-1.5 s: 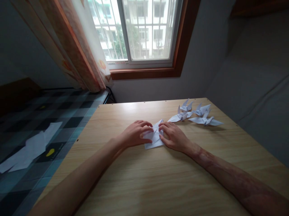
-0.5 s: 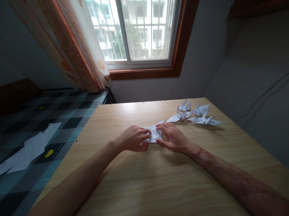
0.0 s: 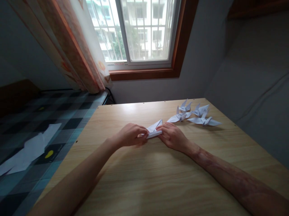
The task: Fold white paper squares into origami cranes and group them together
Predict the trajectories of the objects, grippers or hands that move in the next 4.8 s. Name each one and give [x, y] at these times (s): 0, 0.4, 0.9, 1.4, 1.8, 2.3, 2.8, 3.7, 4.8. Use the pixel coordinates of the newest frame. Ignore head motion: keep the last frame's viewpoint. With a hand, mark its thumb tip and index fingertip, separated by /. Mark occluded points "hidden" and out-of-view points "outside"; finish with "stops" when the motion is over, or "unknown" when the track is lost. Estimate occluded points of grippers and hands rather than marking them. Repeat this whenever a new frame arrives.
partly folded white origami paper: [154, 130] [154, 132] [154, 133] [155, 128] [157, 133] [156, 138] stops
left hand: [146, 136]/[148, 139] [150, 138]/[151, 137] [149, 143]/[150, 140] [151, 130]/[150, 133] [152, 127]/[148, 128] [148, 134]/[148, 133] [146, 134]/[143, 135] [150, 135]/[150, 135] [151, 136]/[152, 136]
right hand: [159, 135]/[157, 134] [161, 131]/[160, 133] [162, 135]/[158, 136] [163, 128]/[163, 127] [161, 128]/[161, 122] [162, 132]/[161, 129] [159, 137]/[158, 135] [157, 145]/[155, 135] [158, 136]/[159, 129]

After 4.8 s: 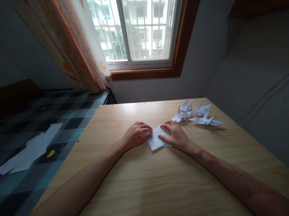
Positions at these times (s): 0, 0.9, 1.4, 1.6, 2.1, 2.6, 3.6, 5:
left hand: [152, 136]/[153, 136] [150, 132]/[154, 128] [150, 131]/[150, 133] [147, 128]/[148, 130] [147, 130]/[149, 130] [149, 130]/[147, 130] [148, 131]/[146, 131] [152, 135]/[155, 125]
right hand: [159, 135]/[160, 129] [161, 136]/[158, 126] [160, 135]/[156, 134] [159, 137]/[154, 139] [158, 140]/[152, 140] [159, 141]/[155, 141] [155, 146]/[155, 136] [157, 146]/[152, 131]

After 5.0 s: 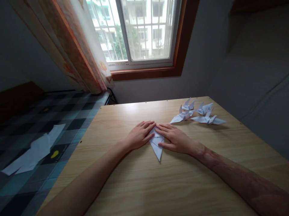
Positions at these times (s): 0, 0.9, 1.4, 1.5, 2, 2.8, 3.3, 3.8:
partly folded white origami paper: [157, 140] [157, 141] [156, 141] [156, 141] [156, 139] [156, 135] [159, 133] [156, 133]
left hand: [154, 134]/[157, 125] [154, 136]/[157, 124] [153, 137]/[156, 123] [153, 138]/[156, 123] [153, 136]/[155, 123] [153, 135]/[150, 136] [153, 138]/[156, 136] [147, 139]/[152, 135]
right hand: [159, 145]/[154, 130] [160, 146]/[151, 133] [160, 147]/[151, 135] [160, 147]/[151, 134] [159, 149]/[153, 131] [161, 141]/[161, 134] [166, 131]/[166, 133] [163, 134]/[163, 128]

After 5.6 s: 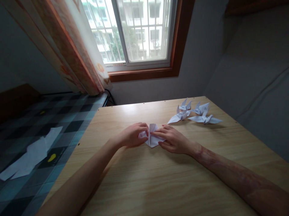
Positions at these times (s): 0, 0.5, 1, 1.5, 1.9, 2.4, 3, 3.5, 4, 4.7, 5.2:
left hand: [146, 138]/[148, 138] [147, 138]/[149, 139] [151, 130]/[148, 129] [143, 129]/[143, 128] [143, 132]/[142, 129] [140, 129]/[140, 129] [142, 132]/[141, 130] [143, 140]/[141, 139] [149, 139]/[149, 134] [150, 138]/[153, 137] [152, 139]/[151, 139]
right hand: [160, 143]/[151, 135] [159, 144]/[153, 138] [159, 144]/[148, 136] [160, 144]/[149, 138] [160, 143]/[152, 142] [158, 145]/[150, 138] [159, 144]/[151, 141] [157, 146]/[157, 146] [157, 147]/[157, 145] [160, 143]/[153, 142] [159, 144]/[153, 139]

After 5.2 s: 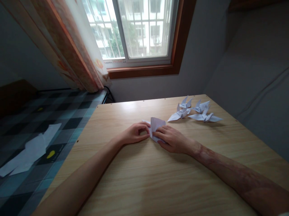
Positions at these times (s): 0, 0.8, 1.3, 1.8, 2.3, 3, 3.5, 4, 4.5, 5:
left hand: [151, 136]/[150, 136] [154, 137]/[150, 136] [153, 136]/[150, 135] [152, 131]/[149, 135] [155, 132]/[151, 123] [148, 126]/[147, 126] unknown
right hand: [159, 141]/[152, 137] [158, 142]/[155, 140] [159, 140]/[155, 138] [157, 143]/[159, 139] [156, 146]/[151, 137] [156, 144]/[154, 138] [157, 144]/[154, 140] stops

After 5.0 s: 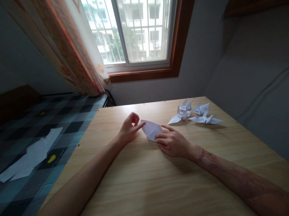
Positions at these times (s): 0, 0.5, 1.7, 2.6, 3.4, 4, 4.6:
partly folded white origami paper: [152, 130] [152, 132] [154, 129] [158, 131] stops
left hand: [146, 123]/[139, 122] [146, 138]/[147, 137] [150, 128]/[144, 123] [153, 132]/[148, 130] [155, 139]/[158, 130] [149, 131]/[153, 131] [152, 140]/[153, 137]
right hand: [160, 144]/[156, 145] [166, 138]/[160, 141] [162, 136]/[153, 134] [168, 126]/[164, 120] [165, 129]/[163, 120] [166, 134]/[162, 129] [163, 133]/[164, 134]

